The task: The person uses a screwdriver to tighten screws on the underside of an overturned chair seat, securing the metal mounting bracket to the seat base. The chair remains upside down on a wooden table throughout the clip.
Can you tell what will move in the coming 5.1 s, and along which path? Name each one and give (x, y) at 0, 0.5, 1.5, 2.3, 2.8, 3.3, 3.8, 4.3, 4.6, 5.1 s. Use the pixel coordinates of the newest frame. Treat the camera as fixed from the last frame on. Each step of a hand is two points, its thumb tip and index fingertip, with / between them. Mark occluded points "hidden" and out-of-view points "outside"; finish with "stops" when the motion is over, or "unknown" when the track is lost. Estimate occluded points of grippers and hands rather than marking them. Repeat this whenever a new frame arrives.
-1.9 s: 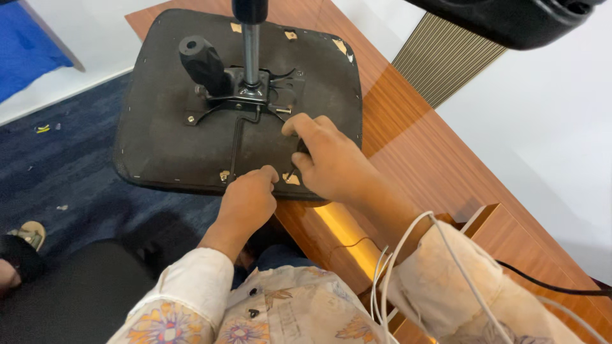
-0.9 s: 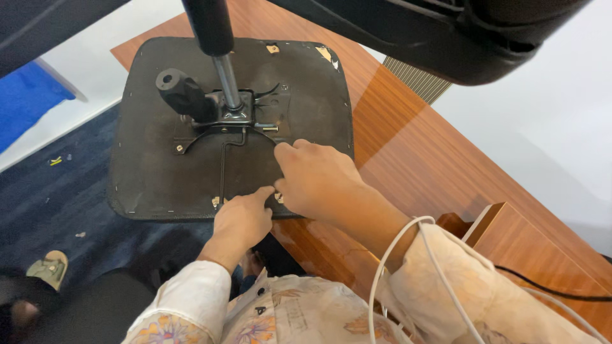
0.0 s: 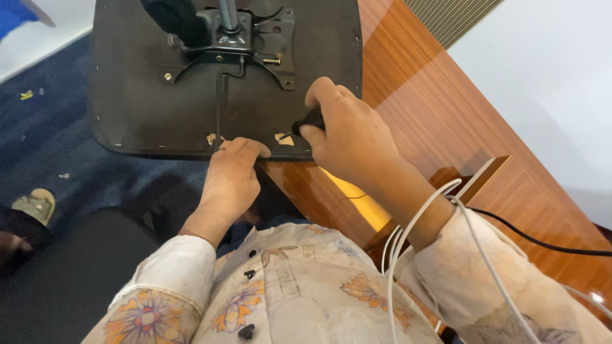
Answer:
black-handled screwdriver: (308, 123) (302, 121) (304, 153) (403, 143) (345, 110) (323, 70) (334, 96) (296, 115) (240, 133) (224, 117)
black swivel chair: (228, 57) (228, 57) (229, 61) (241, 64) (242, 62) stops
left hand: (247, 168)/(264, 154) (240, 172)/(261, 147) (227, 168)/(248, 143) (206, 164)/(221, 134) (212, 173)/(213, 139) (222, 173)/(213, 137) (220, 171)/(210, 142) (273, 157)/(257, 117) (258, 140)/(252, 140) (254, 133)/(255, 135)
right hand: (303, 129)/(315, 102) (293, 130)/(298, 95) (298, 168)/(301, 146) (420, 133)/(425, 129) (355, 111)/(363, 98) (324, 78)/(330, 61) (343, 106)/(347, 89) (288, 125)/(292, 99) (275, 132)/(262, 112) (303, 84)/(287, 53)

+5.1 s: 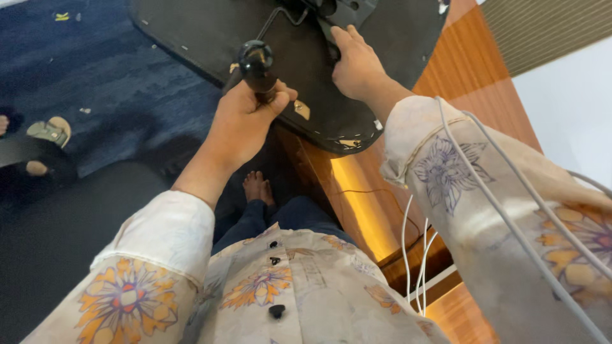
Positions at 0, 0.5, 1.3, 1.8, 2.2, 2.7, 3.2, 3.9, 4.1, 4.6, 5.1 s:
black-handled screwdriver: (257, 69) (232, 62) (251, 66) (264, 69) (262, 67) (260, 68) (262, 74) (279, 90) (280, 92) (281, 93) (283, 88)
brass screw: (337, 44) (340, 44) (339, 106) (339, 145) (348, 143) (348, 145) hidden hidden hidden hidden hidden
left hand: (284, 95)/(284, 98) (272, 96)/(271, 96) (274, 99)/(271, 100) (276, 102)/(272, 104) (277, 102)/(273, 103) (277, 103)/(272, 108) (273, 105)/(269, 105) (277, 112)/(270, 102) stops
right hand: (344, 65)/(336, 29) (345, 78)/(340, 65) (341, 137)/(338, 121) (347, 147)/(348, 142) (353, 147)/(353, 141) (346, 146)/(349, 142) (338, 137)/(348, 142) (339, 137)/(350, 148) (334, 139)/(347, 149) (345, 144)/(344, 146) (337, 134)/(349, 144)

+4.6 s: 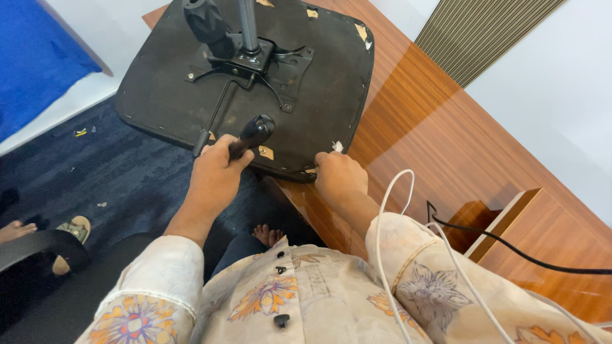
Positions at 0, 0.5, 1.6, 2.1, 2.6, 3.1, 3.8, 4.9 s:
black-handled screwdriver: (251, 137) (251, 132) (258, 136) (282, 149) (296, 154) (320, 161) (421, 159) (355, 117)
left hand: (250, 154)/(243, 148) (251, 151)/(244, 148) (253, 156)/(245, 151) (267, 167)/(264, 161) (283, 174)/(281, 164) (311, 186)/(307, 183) (324, 180)/(321, 164) (333, 177)/(336, 176)
right hand: (320, 167)/(321, 170) (310, 160)/(324, 167) (308, 166)/(327, 169) (314, 169)/(331, 171) (321, 168)/(322, 165) (320, 176)/(321, 134) (416, 156)/(436, 148) (341, 161)/(336, 135)

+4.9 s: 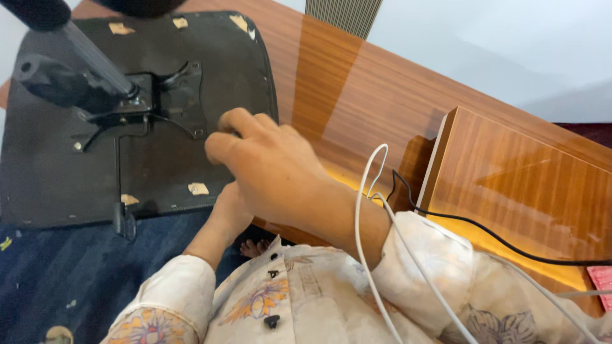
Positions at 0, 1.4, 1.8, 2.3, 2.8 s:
left hand: (263, 184)/(269, 180) (267, 195)/(261, 179) (260, 206)/(261, 191) (260, 185)/(259, 179) (263, 210)/(259, 187)
right hand: (240, 178)/(218, 158) (231, 192)/(209, 155) (220, 168)/(218, 146) (225, 169)/(201, 140) (228, 173)/(218, 154)

